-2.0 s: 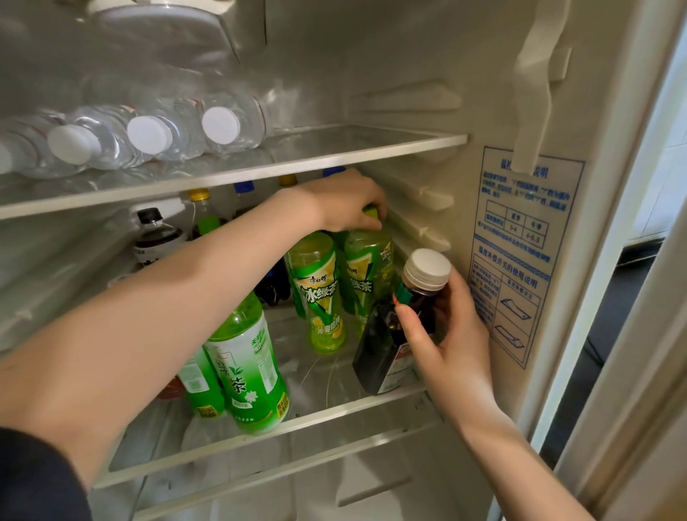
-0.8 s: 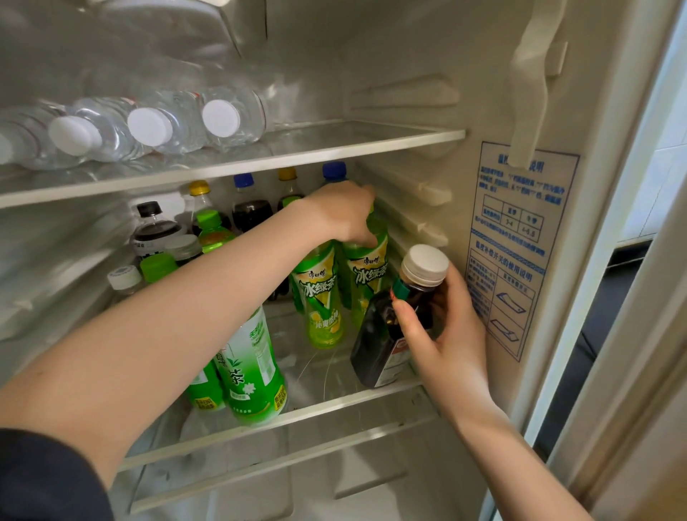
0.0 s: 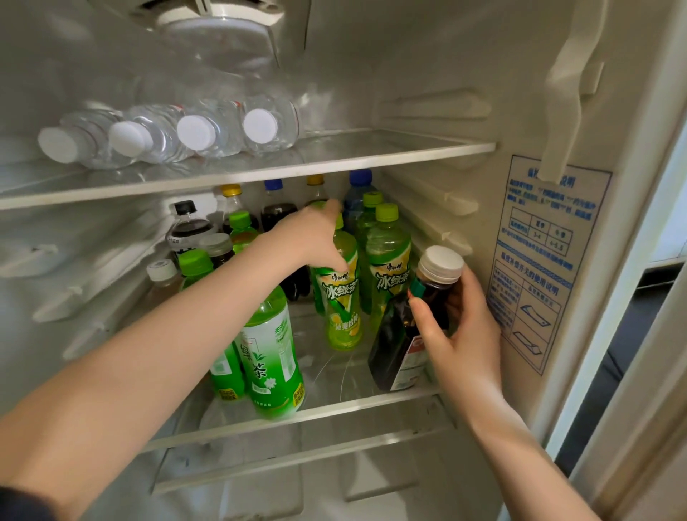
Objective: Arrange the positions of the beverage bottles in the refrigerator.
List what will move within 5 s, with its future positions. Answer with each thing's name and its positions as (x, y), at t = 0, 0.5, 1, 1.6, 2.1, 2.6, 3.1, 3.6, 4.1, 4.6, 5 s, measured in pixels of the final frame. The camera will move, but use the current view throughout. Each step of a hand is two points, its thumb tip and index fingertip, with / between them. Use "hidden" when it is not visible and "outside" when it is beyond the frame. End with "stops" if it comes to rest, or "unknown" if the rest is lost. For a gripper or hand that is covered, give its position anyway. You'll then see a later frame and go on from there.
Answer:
iced green tea bottle with lime cap: (339, 284) (338, 282) (339, 280) (314, 270) stops
dark tea bottle with pagoda label: (411, 324) (405, 317) (392, 317) (374, 321) stops
green tea bottle with green cap: (217, 337) (217, 337) (217, 337) (217, 337) (197, 324) (135, 343) (119, 343) (126, 338) (134, 334) (138, 332) (139, 331)
green tea bottle with green cap: (268, 342) (268, 342) (268, 342) (268, 342) (270, 334) (309, 311) (319, 313) stops
green tea bottle with green cap: (245, 234) (245, 234) (245, 234) (245, 234) (245, 234) (245, 234) (245, 234) (248, 257) (259, 267) stops
left hand: (346, 271)/(335, 216) (344, 266)/(338, 205) (349, 263)/(337, 208) (226, 246)/(218, 219) (225, 295)/(185, 244) (175, 309)/(126, 259) (152, 304)/(104, 268) (141, 300)/(117, 272) (149, 297)/(127, 269) (156, 297)/(129, 268) (156, 298)/(126, 270)
right hand: (411, 299)/(438, 256) (400, 286)/(425, 241) (382, 288)/(401, 244) (385, 278)/(418, 233) (232, 324)/(256, 261) (268, 299)/(296, 244) (234, 225)/(247, 200) (225, 220)/(238, 214) (260, 222)/(253, 210) (258, 224)/(260, 207) (266, 225)/(267, 209)

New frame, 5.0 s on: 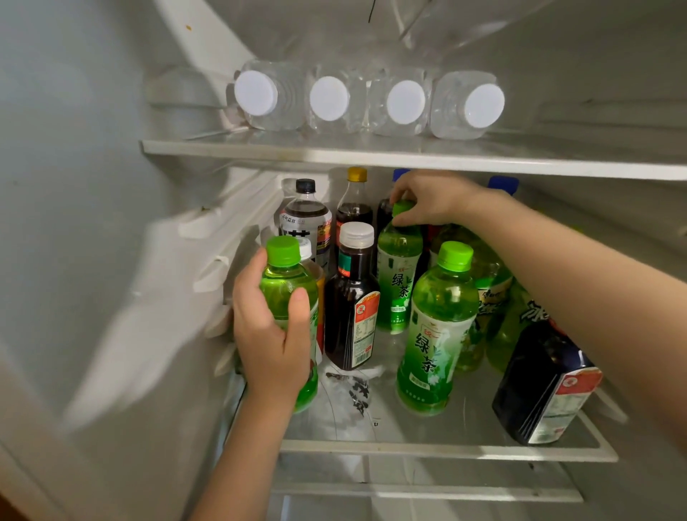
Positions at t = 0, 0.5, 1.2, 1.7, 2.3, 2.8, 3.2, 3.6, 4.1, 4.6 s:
green tea bottle with green cap: (288, 324) (287, 324) (287, 326) (285, 327) (279, 327) (268, 332) (270, 336) (284, 325) (307, 298) (297, 283)
green tea bottle with green cap: (398, 269) (400, 270) (400, 234) stops
dark tea bottle with butterfly label: (352, 300) (352, 300) (352, 300) (360, 306) (384, 309) (395, 301) stops
yellow energy drink bottle: (316, 292) (316, 292) (316, 292) (316, 292) (316, 292) (302, 301) (332, 346) (360, 394) (454, 421) (495, 403)
left hand: (294, 286)/(265, 247) (295, 286)/(267, 248) (294, 289)/(264, 247) (293, 291)/(262, 249) (288, 293)/(257, 251) (280, 297)/(250, 252) (284, 295)/(253, 250) (310, 359)/(262, 301) (335, 324)/(283, 290) (314, 319)/(271, 284)
right hand: (390, 222)/(391, 203) (390, 221)/(391, 206) (363, 198)/(351, 202) (359, 250)/(359, 226) (387, 248)/(381, 226) (290, 265)/(292, 250) (336, 298)/(331, 268) (376, 324)/(365, 279) (462, 337)/(449, 290) (492, 328)/(476, 291)

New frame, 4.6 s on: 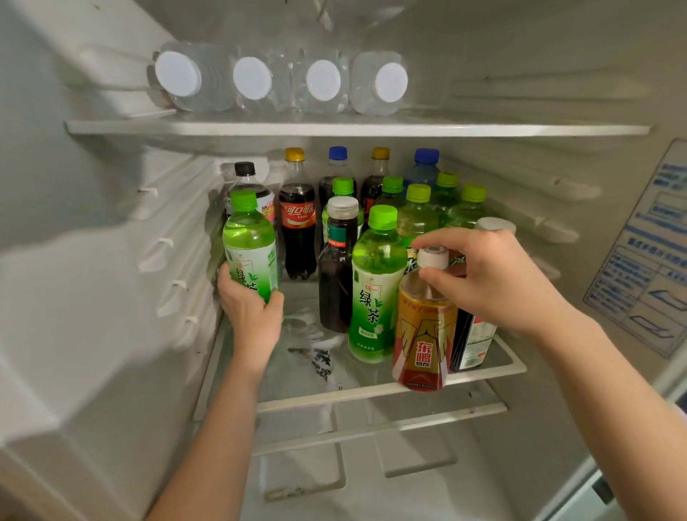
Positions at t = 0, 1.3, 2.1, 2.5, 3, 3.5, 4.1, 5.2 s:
green tea bottle with green cap: (251, 260) (249, 247) (255, 237) (255, 237) (255, 237) (255, 237) (255, 237) (250, 241)
green tea bottle with green cap: (377, 286) (377, 286) (369, 285) (280, 275) (290, 262) (300, 251) (299, 244) (298, 243)
yellow energy drink bottle: (425, 324) (425, 319) (426, 313) (403, 302) (403, 300) (400, 301) (396, 301) (383, 295)
left hand: (272, 294)/(225, 266) (274, 275)/(224, 262) (370, 307)/(341, 266) (286, 299)/(254, 258) (302, 298)/(282, 260) (309, 282)/(279, 257) (302, 276)/(273, 256) (267, 282)/(235, 260)
right hand: (423, 272)/(409, 243) (423, 265)/(414, 244) (417, 264)/(407, 241) (399, 256)/(388, 235) (399, 258)/(389, 235) (396, 259)/(386, 234) (395, 259)/(387, 235) (382, 254)/(374, 231)

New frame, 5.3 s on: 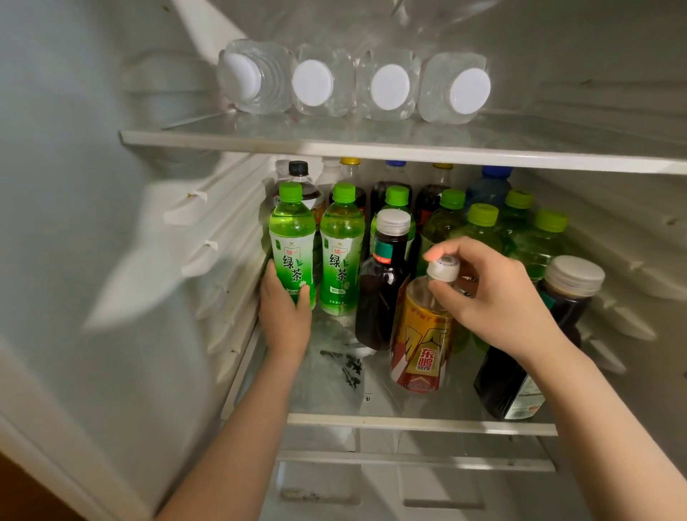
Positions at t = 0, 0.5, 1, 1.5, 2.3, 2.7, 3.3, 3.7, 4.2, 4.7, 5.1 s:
dark tea bottle with pagoda label: (524, 363) (524, 363) (524, 363) (524, 363) (524, 363) (524, 363) (524, 363) (524, 363) (524, 363) (553, 346) (552, 346)
green tea bottle with green cap: (292, 248) (294, 249) (306, 244) stops
green tea bottle with green cap: (341, 250) (341, 250) (341, 250) (347, 253) (429, 256) stops
dark tea bottle with butterfly label: (382, 284) (382, 284) (382, 284) (382, 284) (382, 284) (385, 286) (293, 315) (295, 314) (288, 312) stops
yellow energy drink bottle: (426, 329) (427, 328) (426, 330) (427, 330) (429, 330) (431, 330) (386, 314) (360, 302) (360, 302) (361, 302) (340, 300)
left hand: (305, 287)/(278, 258) (306, 287)/(273, 258) (346, 210)/(342, 158) (353, 224)/(366, 183) (375, 190)/(376, 176) (392, 238)/(378, 208) (291, 257)/(276, 219) (297, 253)/(275, 213) (403, 230)/(396, 209) (365, 299)/(370, 251) (340, 287)/(344, 236)
right hand: (430, 281)/(424, 256) (430, 282)/(425, 255) (432, 283)/(428, 256) (432, 281)/(427, 254) (431, 284)/(427, 257) (437, 285)/(434, 259) (385, 264)/(381, 239) (371, 247)/(371, 213) (535, 322)/(591, 288) (507, 337)/(582, 285) (507, 332)/(584, 284)

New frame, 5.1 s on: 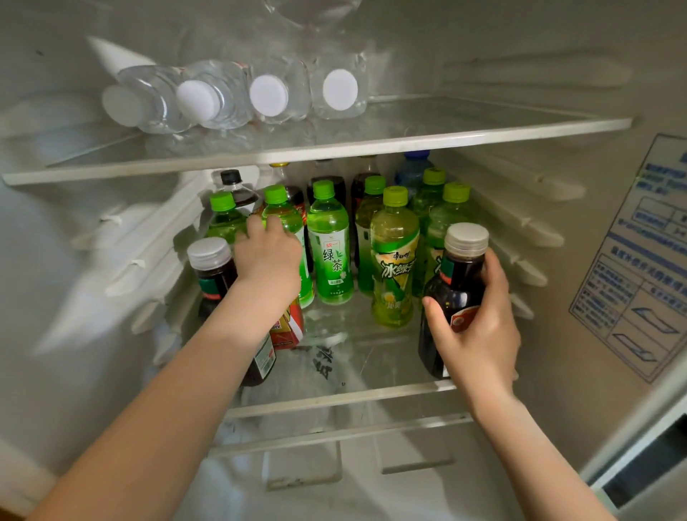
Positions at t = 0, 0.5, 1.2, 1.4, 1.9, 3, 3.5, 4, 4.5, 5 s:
dark tea bottle with pagoda label: (453, 304) (456, 304) (467, 312) (469, 315) (465, 312) (459, 312) (459, 314) (439, 313) (380, 313) (323, 326)
dark tea bottle with butterfly label: (231, 314) (240, 318) (343, 313) (346, 303) (339, 290) (338, 272) (338, 270) (332, 272) stops
yellow energy drink bottle: (281, 295) (273, 296) (273, 296) (273, 296) (273, 296) (273, 296) (273, 296) (266, 293) (226, 292) (215, 296)
left hand: (280, 283)/(279, 235) (244, 249)/(232, 210) (358, 236)/(346, 223) (361, 228)/(341, 214) (351, 285)/(315, 240) (354, 299)/(323, 277) (357, 302)/(321, 276) (298, 310)/(243, 289) (260, 310)/(207, 286) (254, 319)/(211, 293)
right hand: (426, 299)/(480, 246) (430, 298)/(484, 247) (430, 301)/(484, 245) (426, 302)/(482, 243) (425, 300)/(482, 244) (426, 300)/(482, 246) (427, 301)/(483, 246) (416, 300)/(470, 246) (364, 310)/(414, 262) (331, 364)/(373, 288)

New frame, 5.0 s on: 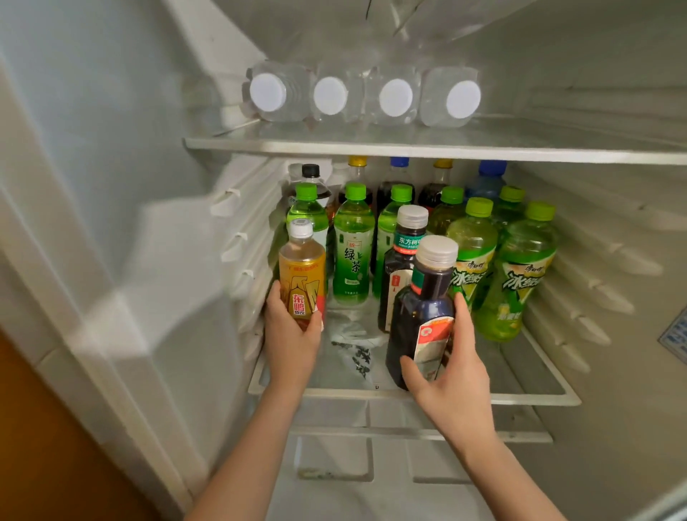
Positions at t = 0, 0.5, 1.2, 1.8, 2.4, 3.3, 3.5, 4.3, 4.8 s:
dark tea bottle with pagoda label: (422, 317) (377, 307) (378, 319) (387, 314) (361, 299) (350, 275) stops
left hand: (320, 307)/(282, 276) (315, 309)/(278, 279) (315, 310)/(276, 279) (313, 310)/(272, 281) (310, 310)/(268, 279) (311, 309)/(274, 279) stops
right hand: (400, 359)/(453, 291) (356, 334)/(399, 293) (356, 248)/(384, 236) (379, 318)/(398, 273) (344, 323)/(391, 283) (337, 293)/(378, 264) (338, 294)/(378, 265) (382, 316)/(426, 297) (383, 313)/(424, 291)

